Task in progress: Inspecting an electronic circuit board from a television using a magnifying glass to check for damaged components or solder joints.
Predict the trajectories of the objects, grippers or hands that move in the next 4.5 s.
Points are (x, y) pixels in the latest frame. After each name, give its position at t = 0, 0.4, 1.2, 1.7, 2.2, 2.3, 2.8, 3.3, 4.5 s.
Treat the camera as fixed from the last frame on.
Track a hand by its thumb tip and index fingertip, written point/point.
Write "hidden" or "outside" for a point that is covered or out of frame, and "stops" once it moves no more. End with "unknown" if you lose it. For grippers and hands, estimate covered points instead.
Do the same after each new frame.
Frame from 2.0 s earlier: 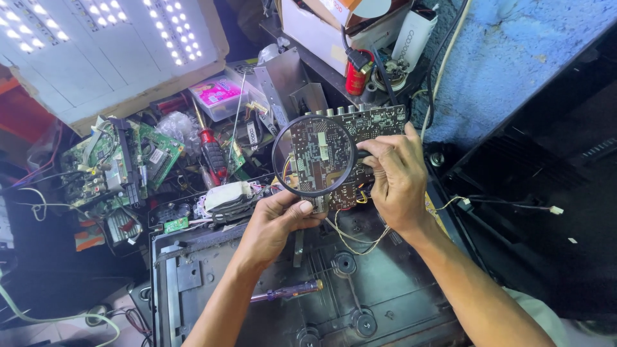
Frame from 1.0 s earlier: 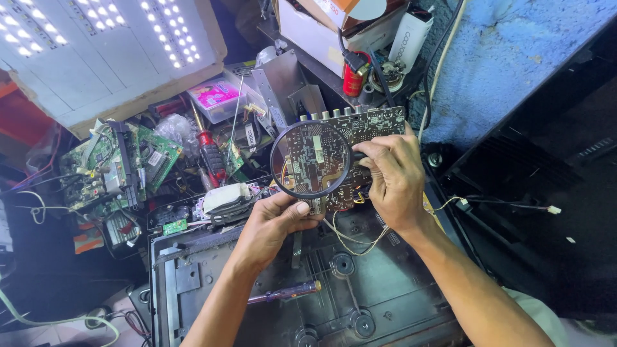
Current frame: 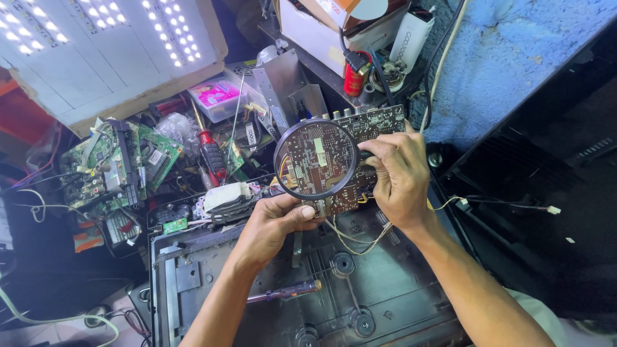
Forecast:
black-rimmed magnifying glass: (316, 159) (316, 162) (313, 166) (311, 169) (312, 168) (310, 170) (312, 169) (313, 167) (316, 165)
right hand: (368, 154)/(358, 145) (368, 157)/(357, 147) (367, 163)/(358, 147) (365, 166)/(356, 148) (367, 166)/(357, 146) (365, 167)/(355, 148) (366, 167)/(358, 148) (366, 165)/(360, 145) (371, 168)/(371, 148)

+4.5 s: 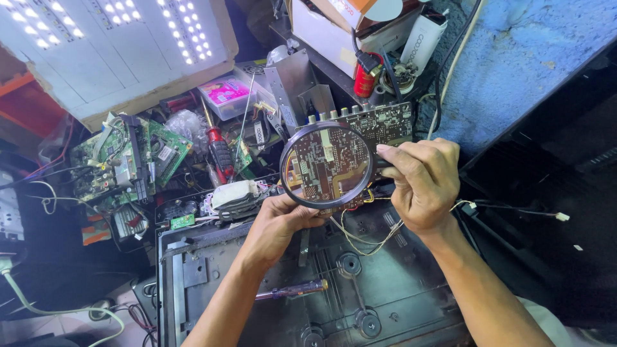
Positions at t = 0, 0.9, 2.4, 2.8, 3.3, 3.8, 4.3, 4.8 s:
black-rimmed magnifying glass: (327, 165) (327, 165) (327, 169) (325, 177) (333, 174) (333, 171) (335, 165) (335, 164)
left hand: (320, 206)/(325, 198) (318, 205)/(324, 197) (320, 205)/(325, 191) (322, 207)/(324, 185) (317, 203)/(323, 192) stops

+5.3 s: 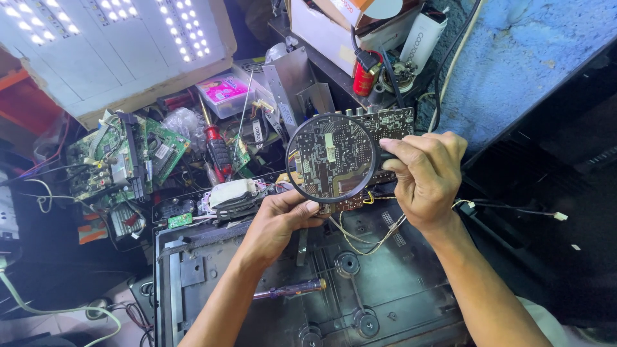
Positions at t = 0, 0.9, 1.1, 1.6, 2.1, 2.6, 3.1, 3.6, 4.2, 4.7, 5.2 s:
black-rimmed magnifying glass: (332, 158) (331, 159) (327, 167) (325, 178) (325, 185) (333, 198) (338, 204) (345, 212) stops
TV main circuit board with ports: (353, 157) (352, 157) (352, 157) (351, 155) (344, 152) (343, 150) (344, 149) (345, 148) (346, 149) (341, 145) (341, 146)
left hand: (319, 204)/(325, 191) (319, 203)/(324, 191) (318, 203)/(323, 192) (318, 204)/(323, 185) (317, 200)/(322, 180) (309, 198)/(317, 193) (310, 196)/(318, 182) (309, 197)/(317, 183) (309, 197)/(315, 182) (304, 195)/(309, 175) (307, 193)/(313, 176)
right hand: (382, 163)/(383, 143) (385, 161)/(383, 143) (383, 165)/(380, 146) (376, 167)/(374, 151) (374, 173)/(372, 157) (379, 177)/(378, 167) (382, 172)/(387, 174) (394, 175)/(397, 173) (392, 171)/(397, 173) (401, 170)/(403, 172) (399, 175)/(401, 174)

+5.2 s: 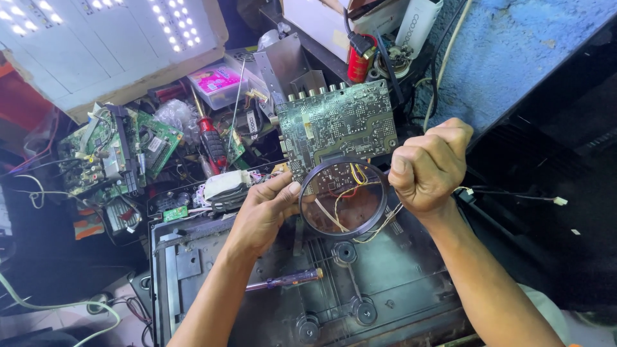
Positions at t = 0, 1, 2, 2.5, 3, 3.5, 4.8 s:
black-rimmed magnifying glass: (343, 199) (338, 196) (351, 177) (336, 188) (312, 196) (308, 178) (330, 140)
left hand: (303, 183)/(308, 166) (304, 186)/(309, 167) (302, 185)/(307, 168) (307, 184)/(311, 165) (309, 189)/(311, 162) (315, 197)/(320, 170) (310, 195)/(316, 172)
right hand: (394, 161)/(398, 161) (384, 162)/(391, 161) (408, 130)/(408, 150) (381, 144)/(389, 158) (352, 184)/(368, 170) (358, 169)/(362, 156) (381, 143)/(383, 132)

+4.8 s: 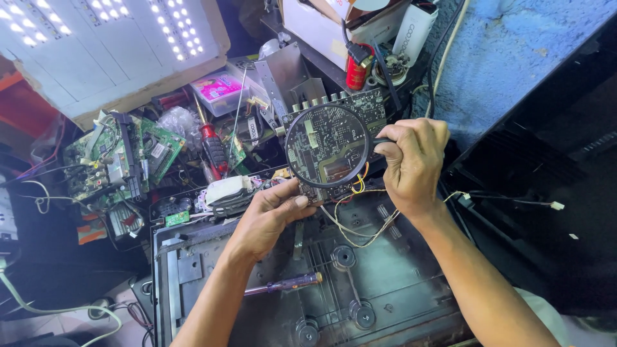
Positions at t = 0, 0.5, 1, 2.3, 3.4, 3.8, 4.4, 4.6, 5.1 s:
black-rimmed magnifying glass: (328, 146) (356, 133) (384, 114) (344, 202) (314, 187) (326, 189) (344, 215) (347, 210) (336, 198)
TV main circuit board with ports: (333, 144) (318, 137) (295, 126) (241, 153) (229, 210) (231, 210) (240, 227) (255, 228) (280, 236)
left hand: (309, 199)/(315, 177) (290, 190)/(296, 169) (262, 179)/(266, 159) (185, 209)/(193, 182) (195, 278)/(200, 253) (199, 281)/(203, 261) (219, 288)/(216, 272) (227, 294)/(227, 275) (244, 296)/(249, 276)
right hand: (377, 148)/(380, 138) (407, 140)/(401, 135) (428, 122)/(402, 139) (360, 141)/(376, 175) (348, 166)/(354, 169) (363, 167)/(361, 166) (360, 158)/(378, 180) (367, 153)/(370, 180) (359, 152)/(360, 175)

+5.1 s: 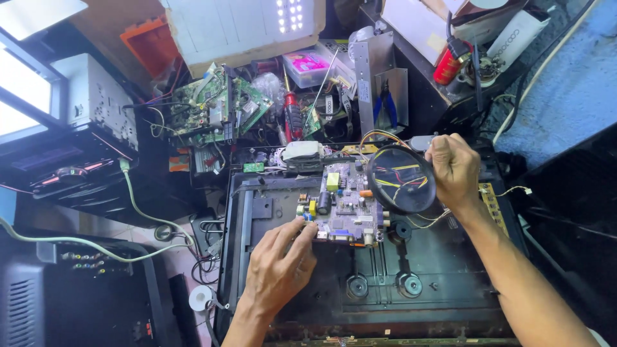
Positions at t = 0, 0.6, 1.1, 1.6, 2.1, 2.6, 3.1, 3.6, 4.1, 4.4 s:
black-rimmed magnifying glass: (402, 179) (385, 169) (384, 163) (398, 140) (394, 135) (397, 128) (399, 127) (380, 143) (373, 143) (364, 157)
left hand: (305, 244)/(315, 226) (304, 244)/(306, 223) (267, 221)/(274, 213) (314, 183)/(312, 177) (263, 171)/(270, 172) (278, 171)/(280, 173) (281, 171)/(284, 174) (300, 180)/(298, 179) (319, 195)/(313, 186) (323, 196)/(317, 186)
right hand: (439, 139)/(429, 164) (419, 145)/(428, 167) (421, 143)/(424, 161) (438, 130)/(437, 153) (435, 129)/(431, 152) (437, 129)/(435, 147) (440, 125)/(437, 144) (418, 139)/(422, 147) (416, 142)/(416, 142) (407, 152)/(406, 148)

